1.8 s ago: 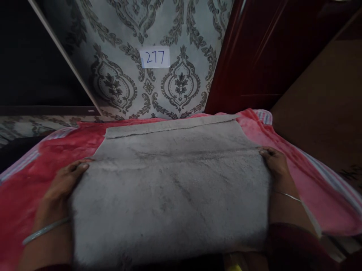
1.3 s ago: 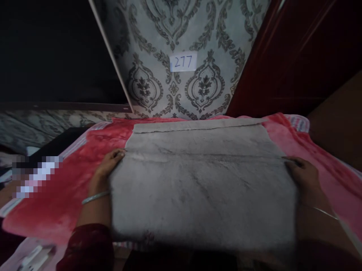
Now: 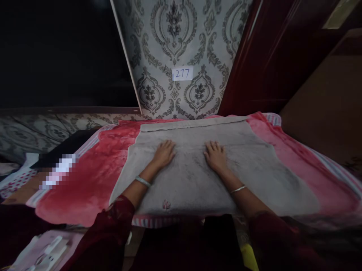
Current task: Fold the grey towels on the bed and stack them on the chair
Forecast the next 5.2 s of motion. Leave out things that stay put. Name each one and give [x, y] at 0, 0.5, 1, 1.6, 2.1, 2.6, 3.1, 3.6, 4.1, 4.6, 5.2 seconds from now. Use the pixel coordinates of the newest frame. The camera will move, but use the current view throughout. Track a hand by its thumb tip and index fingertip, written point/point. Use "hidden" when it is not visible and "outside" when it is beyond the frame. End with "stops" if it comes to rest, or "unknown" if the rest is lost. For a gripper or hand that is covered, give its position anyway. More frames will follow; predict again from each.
left hand: [173, 152]/[174, 144] [170, 151]/[169, 144] [133, 163]/[129, 155] [140, 171]/[136, 161] [195, 170]/[199, 160] [194, 170]/[198, 160] [193, 170]/[198, 160] [193, 170]/[198, 160] [195, 170]/[199, 160] [153, 179]/[153, 167] [168, 175]/[169, 161]
right hand: [205, 152]/[204, 144] [206, 155]/[207, 145] [274, 176]/[279, 169] [261, 173]/[264, 166] [227, 170]/[228, 159] [249, 160]/[251, 151] [275, 162]/[281, 157] [253, 154]/[257, 148] [247, 163]/[250, 155] [250, 167]/[252, 159] [250, 169]/[252, 161]

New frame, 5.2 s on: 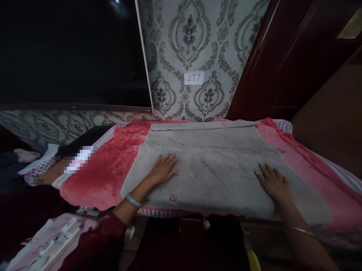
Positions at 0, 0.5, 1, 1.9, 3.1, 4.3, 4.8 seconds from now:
grey towel: [210, 164] [210, 164] [210, 164] [210, 164] [209, 149] [213, 163] [204, 156]
left hand: [175, 171]/[177, 159] [162, 163]/[161, 152] [144, 162]/[140, 153] [161, 144]/[162, 140] [161, 143]/[161, 143] [145, 143]/[143, 147] unknown
right hand: [257, 172]/[259, 165] [257, 172]/[259, 165] [256, 171]/[258, 165] [253, 163]/[253, 155] [254, 149]/[247, 146] [279, 155]/[273, 151] unknown

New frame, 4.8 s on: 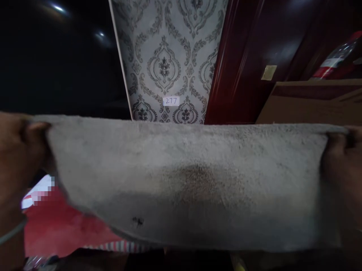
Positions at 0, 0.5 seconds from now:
grey towel: [175, 177] [161, 170]

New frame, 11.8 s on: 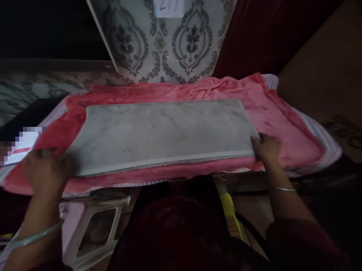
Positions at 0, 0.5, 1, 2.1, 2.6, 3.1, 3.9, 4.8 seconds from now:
grey towel: [167, 135] [158, 129] [160, 125] [159, 129] [165, 135] [165, 135] [165, 135] [164, 131]
left hand: [72, 149]/[59, 148] [174, 147]/[177, 135] [175, 148]/[176, 136] [176, 150]/[178, 137] [172, 158]/[172, 143] [132, 157]/[130, 147] [125, 147]/[123, 134] [87, 121]/[88, 125]
right hand: [253, 136]/[259, 135] [257, 132]/[261, 133] [269, 131]/[266, 135] [264, 139]/[265, 135] [206, 146]/[204, 134] [195, 144]/[190, 139] [180, 150]/[176, 140] [119, 163]/[111, 152]

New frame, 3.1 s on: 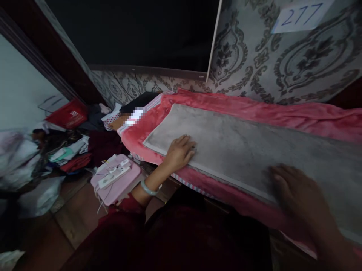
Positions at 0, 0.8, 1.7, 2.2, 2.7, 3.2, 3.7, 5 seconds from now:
grey towel: [240, 151] [240, 151] [238, 143] [240, 149] [241, 153] [242, 149] [244, 151] [221, 146]
left hand: [194, 153]/[194, 144] [188, 141]/[190, 130] [170, 111]/[168, 114] [173, 103]/[173, 105] [175, 110]/[172, 111] [167, 118]/[166, 120] [160, 126]/[159, 127] [229, 129]/[230, 120]
right hand: [268, 175]/[260, 165] [241, 170]/[240, 157] [180, 152]/[177, 140] [180, 152]/[176, 140] [180, 152]/[177, 141] [182, 152]/[178, 141] [182, 151]/[177, 141] [264, 132]/[265, 124]

